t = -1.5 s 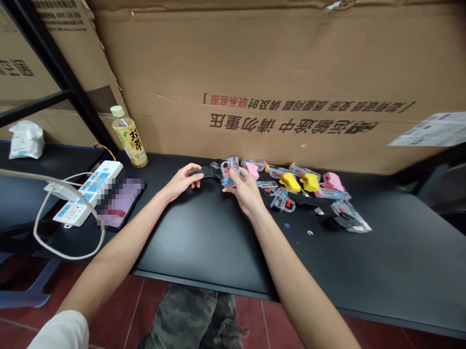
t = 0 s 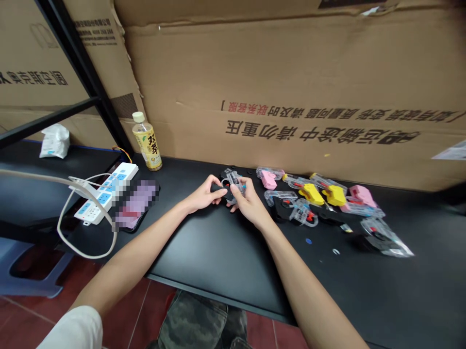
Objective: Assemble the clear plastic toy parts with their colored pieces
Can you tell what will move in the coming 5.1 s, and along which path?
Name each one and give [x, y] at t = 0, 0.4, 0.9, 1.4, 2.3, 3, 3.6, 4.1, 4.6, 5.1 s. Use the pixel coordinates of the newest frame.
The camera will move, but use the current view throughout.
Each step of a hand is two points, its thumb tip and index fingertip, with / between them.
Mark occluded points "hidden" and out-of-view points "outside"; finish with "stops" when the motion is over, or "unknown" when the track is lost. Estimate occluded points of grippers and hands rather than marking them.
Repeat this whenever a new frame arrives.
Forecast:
clear plastic toy gun body: [232, 182] [232, 184] [228, 190] [222, 179] [220, 178] [223, 182] [226, 184] [229, 184] [227, 187] [228, 188]
left hand: [231, 189]/[220, 186] [230, 187]/[224, 180] [231, 191]/[225, 177] [219, 176]/[209, 171] [215, 177]/[209, 172] [227, 189]/[224, 178] [231, 193]/[228, 180] [230, 191]/[227, 181] [223, 193]/[227, 184] [221, 194]/[228, 185]
right hand: [228, 185]/[234, 182] [227, 186]/[231, 180] [227, 185]/[222, 182] [253, 173]/[249, 170] [252, 173]/[248, 175] [229, 187]/[232, 184] [230, 188]/[231, 187] [230, 189]/[237, 178] [226, 193]/[231, 183] [226, 194]/[232, 186]

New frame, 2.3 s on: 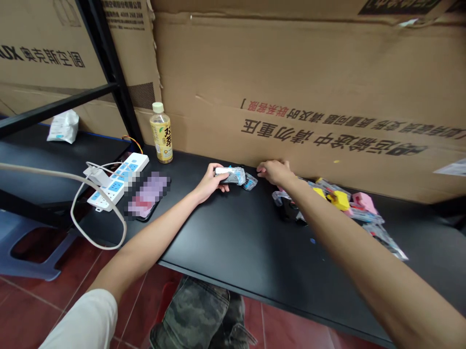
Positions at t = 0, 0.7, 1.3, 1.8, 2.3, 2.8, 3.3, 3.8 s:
clear plastic toy gun body: [233, 174] [236, 179] [239, 181] [241, 181] [239, 184] stops
black toy grip piece: [225, 181] [234, 188] hidden hidden hidden hidden hidden hidden
left hand: [228, 174]/[222, 169] [239, 186]/[237, 175] [244, 190]/[241, 177] [243, 189]/[240, 179] [234, 189]/[240, 182] stops
right hand: [260, 173]/[257, 174] [243, 184]/[245, 181] [243, 185]/[243, 184] [242, 187]/[249, 176] [238, 189]/[243, 181] [238, 191]/[243, 184] stops

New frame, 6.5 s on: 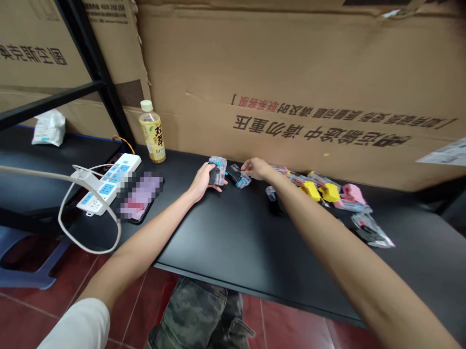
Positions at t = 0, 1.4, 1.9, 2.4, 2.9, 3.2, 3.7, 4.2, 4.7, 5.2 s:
clear plastic toy gun body: [218, 169] [229, 178] [229, 177] [232, 179] [231, 179] [232, 179] [233, 178] [234, 172] [228, 177] [223, 185]
black toy grip piece: [214, 175] [223, 184] [224, 183] [223, 180] [222, 180] [222, 180] [223, 180] [222, 179] [214, 180] [209, 188]
left hand: [215, 164]/[219, 166] [231, 175]/[232, 173] [235, 177]/[232, 174] [234, 179]/[232, 174] [234, 180]/[233, 175] [234, 180]/[232, 175] [236, 178]/[232, 175] [233, 171]/[229, 170] [212, 166]/[212, 168] [212, 162]/[213, 164]
right hand: [243, 173]/[240, 172] [231, 181]/[232, 180] [230, 181]/[235, 180] [227, 183]/[233, 177] [226, 183]/[236, 179] [226, 183]/[237, 179] [227, 181]/[236, 178] [231, 181]/[233, 175] [236, 179]/[234, 176] [311, 197]/[309, 192]

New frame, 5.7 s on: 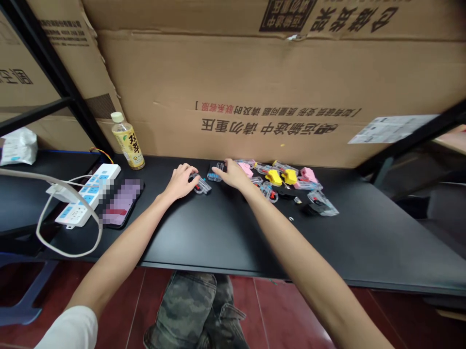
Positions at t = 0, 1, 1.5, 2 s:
clear plastic toy gun body: [202, 185] [201, 168] stops
clear toy gun with black grip: [216, 172] [217, 178] [217, 180] [221, 190]
left hand: [198, 177]/[198, 176] [209, 176]/[207, 176] [206, 175]/[200, 184] [217, 189]/[213, 172]
right hand: [214, 171]/[220, 163] [216, 180]/[217, 176] [218, 175]/[219, 173] [299, 173]/[296, 173]

